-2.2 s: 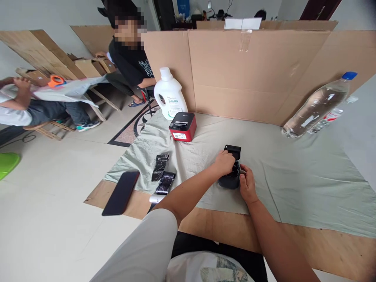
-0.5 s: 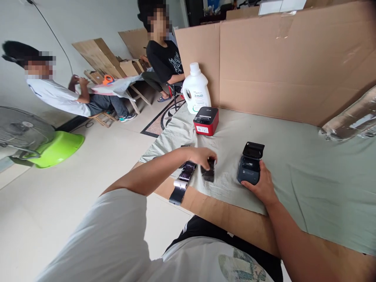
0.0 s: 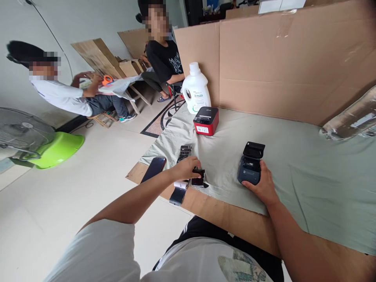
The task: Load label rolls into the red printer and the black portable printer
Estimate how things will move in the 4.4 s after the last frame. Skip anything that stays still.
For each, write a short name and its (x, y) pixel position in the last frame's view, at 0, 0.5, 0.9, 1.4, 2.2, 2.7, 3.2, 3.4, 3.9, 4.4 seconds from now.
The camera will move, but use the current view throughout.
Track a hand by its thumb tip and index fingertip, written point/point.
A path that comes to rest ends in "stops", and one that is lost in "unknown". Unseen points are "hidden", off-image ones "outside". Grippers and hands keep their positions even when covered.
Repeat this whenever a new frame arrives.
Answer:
black portable printer: (250, 168) (249, 167) (253, 167) (256, 162) (253, 167) (254, 167) (256, 170) (254, 170) (250, 169) (273, 159)
white label roll with dark strip: (179, 190) (192, 198) (241, 175) (250, 169) (254, 164) (255, 166) hidden hidden hidden hidden
left hand: (197, 178)/(199, 172) (188, 198)/(195, 195) (243, 178)/(241, 167) (251, 170)/(252, 160) (251, 164)/(251, 162) (253, 159)/(252, 159) (250, 167)/(254, 159) (250, 174)/(253, 162) (238, 171)/(239, 161) (239, 195)/(239, 178)
right hand: (242, 181)/(261, 160) (242, 181)/(260, 160) (245, 181)/(261, 162) (254, 180)/(255, 168) (260, 176)/(254, 171) (252, 178)/(253, 172) (250, 179)/(263, 163) (244, 183)/(257, 162) (244, 176)/(255, 162) (266, 167)/(278, 153)

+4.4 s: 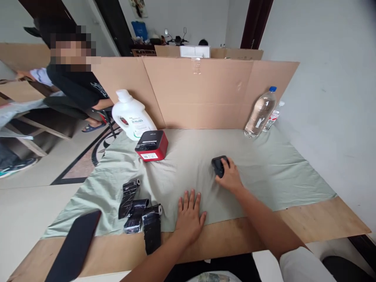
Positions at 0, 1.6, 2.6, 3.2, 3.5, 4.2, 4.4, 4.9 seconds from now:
black portable printer: (220, 165) (256, 146) stops
red printer with black lid: (152, 146) (169, 147) (209, 177) stops
black label roll with white streaks: hidden hidden hidden hidden hidden hidden (217, 173) (145, 196)
left hand: (203, 211)/(199, 194) (156, 150)/(160, 148) (200, 181)/(202, 166) (198, 183)/(202, 167) (199, 182)/(196, 159) (211, 177)/(211, 176) (213, 176)/(214, 170) (150, 184)/(153, 177)

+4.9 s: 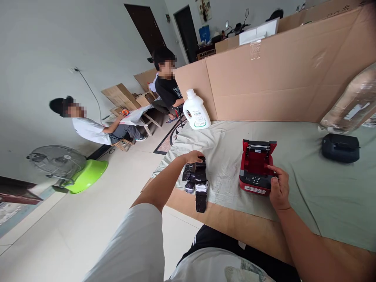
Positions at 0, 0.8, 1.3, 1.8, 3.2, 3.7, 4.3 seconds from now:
black label roll with white streaks: (200, 166) (177, 169) stops
black patterned label roll: (188, 171) (188, 171) (195, 158) (260, 166) (258, 168) (259, 168) hidden
left hand: (203, 162)/(205, 158) (181, 164)/(185, 159) (196, 161)/(200, 157) (258, 168)/(264, 162) (259, 168)/(259, 164) (248, 145)/(248, 139) (248, 176)/(252, 167)
right hand: (274, 178)/(269, 167) (273, 177)/(269, 167) (271, 175)/(269, 166) (266, 175)/(274, 162) (265, 180)/(260, 174) (264, 179)/(264, 179) (257, 181)/(268, 166)

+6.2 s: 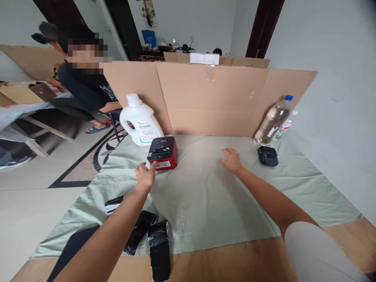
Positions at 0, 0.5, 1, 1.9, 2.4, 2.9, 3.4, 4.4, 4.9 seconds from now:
black portable printer: (268, 156) (266, 155) (224, 193) (220, 201) (220, 201) (220, 202) (221, 200) stops
left hand: (156, 161)/(149, 161) (226, 212)/(223, 195) (211, 209)/(213, 195) (208, 199)/(212, 182) (208, 201)/(214, 183) unknown
right hand: (218, 159)/(221, 151) (260, 161)/(267, 152) (221, 204)/(224, 187) (218, 222)/(218, 204) (218, 221)/(219, 205) (211, 223)/(218, 202) (224, 201)/(226, 183) (227, 190)/(225, 184) (234, 192)/(229, 187)

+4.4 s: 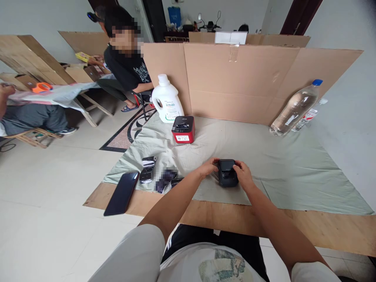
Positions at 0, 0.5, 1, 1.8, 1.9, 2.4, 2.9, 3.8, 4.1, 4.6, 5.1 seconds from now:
black portable printer: (227, 172) (229, 171) (231, 170) (230, 171) (230, 170) (230, 171) (234, 169) stops
label roll with long black strip: (177, 183) (177, 183) (177, 183) (177, 183) (177, 183) (178, 195) (213, 185) (234, 165) (234, 167) (236, 167) hidden
white label roll with dark strip: hidden (228, 166) (230, 166) (197, 176) (192, 181) (188, 185) stops
left hand: (218, 171)/(221, 160) (220, 155)/(220, 161) (228, 169)/(228, 169) (197, 173)/(198, 170) (191, 179)/(192, 175) (175, 187)/(182, 182) (206, 184)/(214, 176) (229, 167)/(228, 165) (226, 164)/(227, 163) (225, 155)/(226, 149) (230, 175)/(231, 166)
right hand: (234, 165)/(233, 161) (240, 167)/(237, 163) (240, 166)/(235, 165) (240, 167)/(236, 165) (239, 167)/(236, 165) (238, 167)/(235, 165) (230, 173)/(237, 163) (234, 174)/(231, 170) (234, 176)/(232, 171) (242, 171)/(236, 173) (239, 169)/(234, 166)

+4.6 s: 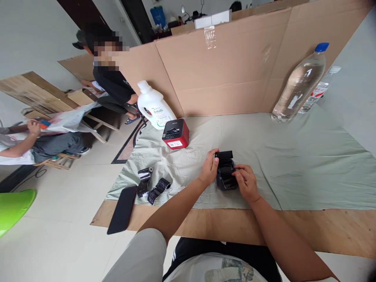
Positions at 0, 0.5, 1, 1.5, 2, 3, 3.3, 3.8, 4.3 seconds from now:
black portable printer: (226, 172) (226, 174) (223, 175) (230, 160) (280, 126) (283, 130) stops
red printer with black lid: (176, 134) (176, 134) (176, 134) (176, 134) (176, 134) (184, 134) (218, 152) (227, 164) (226, 164)
left hand: (217, 158)/(219, 150) (226, 179)/(227, 168) (214, 176)/(218, 165) (210, 173)/(213, 168) (220, 180)/(224, 179) (173, 136)/(175, 132) (205, 160)/(202, 151) (212, 168)/(209, 157) (213, 169)/(220, 158)
right hand: (238, 173)/(233, 175) (235, 171)/(230, 168) (229, 177)/(230, 168) (229, 168)/(238, 150) (273, 131)/(290, 122) (196, 147)/(195, 135) (232, 172)/(230, 156) (240, 175)/(241, 161) (230, 176)/(228, 174)

